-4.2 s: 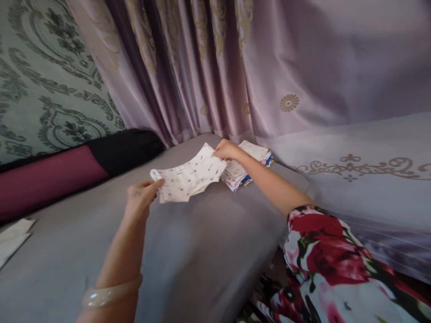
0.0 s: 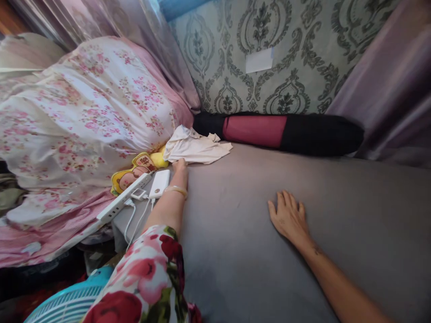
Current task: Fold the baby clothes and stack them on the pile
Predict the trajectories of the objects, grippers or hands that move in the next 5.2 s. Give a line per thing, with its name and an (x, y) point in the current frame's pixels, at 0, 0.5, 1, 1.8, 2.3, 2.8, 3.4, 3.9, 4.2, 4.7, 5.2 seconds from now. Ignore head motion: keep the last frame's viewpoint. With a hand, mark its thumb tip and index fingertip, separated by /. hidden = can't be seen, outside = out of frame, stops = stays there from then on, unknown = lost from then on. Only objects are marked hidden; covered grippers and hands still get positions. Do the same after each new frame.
white long-sleeved baby shirt: (199, 151) (203, 149) (222, 152) (274, 162) (286, 173) (292, 189) (328, 206) (316, 215) (313, 211) (322, 205) (326, 206)
right hand: (271, 203)/(278, 193) (272, 203)/(279, 194) (273, 203)/(278, 194) (276, 202)/(272, 189) (299, 193)/(291, 179) (321, 192)/(313, 183) (363, 191)/(352, 184) (321, 192)/(319, 183) (324, 195)/(312, 185) (381, 200)/(355, 182) (395, 201)/(373, 195)

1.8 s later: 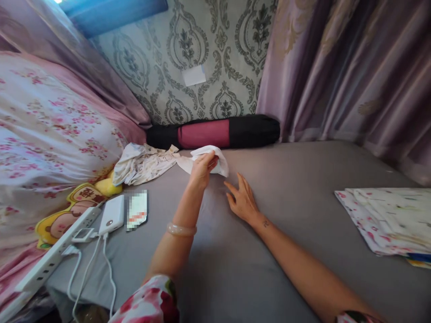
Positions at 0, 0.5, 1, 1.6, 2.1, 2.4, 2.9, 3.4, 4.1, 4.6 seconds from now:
white long-sleeved baby shirt: (214, 161) (228, 167) (234, 178) (260, 184) (252, 194) (250, 191) (258, 185) (263, 185) (251, 187) (227, 183)
left hand: (215, 150)/(215, 155) (226, 165)/(229, 163) (231, 173)/(220, 153) (238, 180)/(236, 177) (248, 177)/(247, 179) (243, 174)/(243, 170) (237, 183)/(237, 179) (233, 177)/(233, 177) (224, 172)/(222, 177) (183, 153)/(182, 156)
right hand: (230, 194)/(226, 183) (243, 180)/(236, 171) (252, 175)/(247, 170) (275, 166)/(271, 163) (251, 175)/(250, 169) (254, 176)/(246, 172) (284, 170)/(271, 161) (295, 168)/(286, 167) (275, 172)/(277, 174) (276, 143)/(273, 150)

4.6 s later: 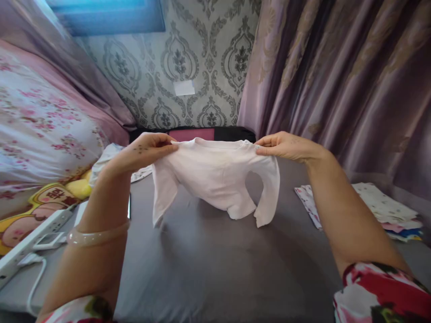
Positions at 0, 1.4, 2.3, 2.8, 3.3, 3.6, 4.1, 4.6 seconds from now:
white long-sleeved baby shirt: (215, 174) (221, 137) (221, 146) (223, 164) (219, 209) (219, 214) (217, 206) (217, 202)
left hand: (181, 149)/(178, 152) (186, 112)/(184, 115) (187, 114)/(189, 116) (169, 110)/(171, 107) (193, 167)/(193, 168) (194, 173)/(196, 173) (196, 168)/(197, 168) (201, 166)/(200, 167)
right hand: (251, 146)/(250, 151) (254, 110)/(253, 113) (258, 118)/(254, 116) (273, 111)/(272, 110) (242, 167)/(242, 166) (239, 173)/(239, 172) (236, 170)/(236, 170) (234, 167)/(233, 166)

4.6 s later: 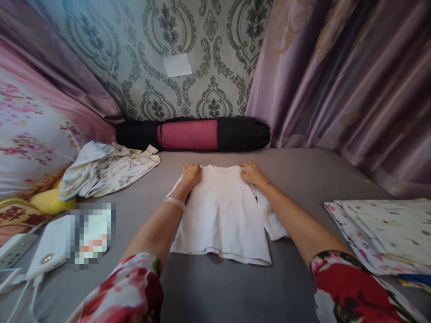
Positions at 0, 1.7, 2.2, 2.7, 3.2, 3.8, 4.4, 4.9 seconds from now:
white long-sleeved baby shirt: (220, 213) (216, 201) (216, 201) (217, 203) (217, 203) (218, 205) stops
left hand: (201, 168)/(200, 168) (253, 184)/(255, 178) (251, 183)/(254, 177) (255, 184)/(253, 177) (276, 270)/(271, 258) (269, 264)/(270, 268) (277, 264)/(274, 268) (279, 274)/(282, 274)
right hand: (242, 170)/(241, 168) (308, 182)/(307, 183) (312, 186)/(311, 184) (282, 185)/(276, 181) (261, 196)/(257, 192) (264, 194)/(258, 196) (266, 191)/(259, 192) (235, 179)/(243, 171)

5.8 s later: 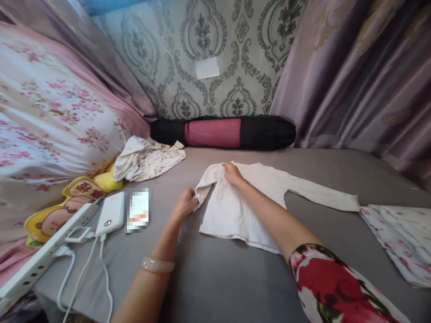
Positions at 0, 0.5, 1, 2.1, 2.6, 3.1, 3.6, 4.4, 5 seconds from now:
white long-sleeved baby shirt: (241, 203) (245, 201) (247, 204) (247, 199) (250, 201) (247, 203) (244, 204) stops
left hand: (197, 199)/(196, 198) (171, 171)/(168, 169) (173, 173)/(171, 172) (207, 217)/(204, 222) (201, 219)/(201, 221) (203, 220)/(199, 218) (206, 220)/(199, 218) (209, 237)/(209, 222) (194, 227)/(202, 228)
right hand: (226, 168)/(221, 165) (219, 171)/(218, 167) (213, 174)/(216, 166) (210, 182)/(207, 179) (212, 180)/(210, 179) (204, 203)/(204, 187) (278, 242)/(269, 220) (292, 251)/(289, 245) (301, 252)/(287, 256)

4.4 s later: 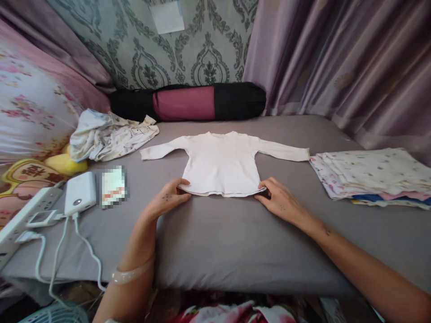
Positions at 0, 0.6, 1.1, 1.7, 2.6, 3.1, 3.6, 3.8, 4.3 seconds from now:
left hand: (190, 196)/(189, 186) (175, 191)/(184, 192) (215, 174)/(221, 171) (232, 190)/(231, 172) (234, 192)/(231, 178) (234, 192)/(232, 177) (235, 188)/(232, 177) (235, 172)/(232, 169) (252, 147)/(250, 142)
right hand: (260, 194)/(258, 191) (265, 193)/(256, 199) (236, 162)/(233, 156) (233, 184)/(230, 169) (283, 160)/(277, 165) (302, 153)/(299, 151) (289, 109)/(286, 108) (293, 108)/(289, 109) (307, 113)/(304, 115)

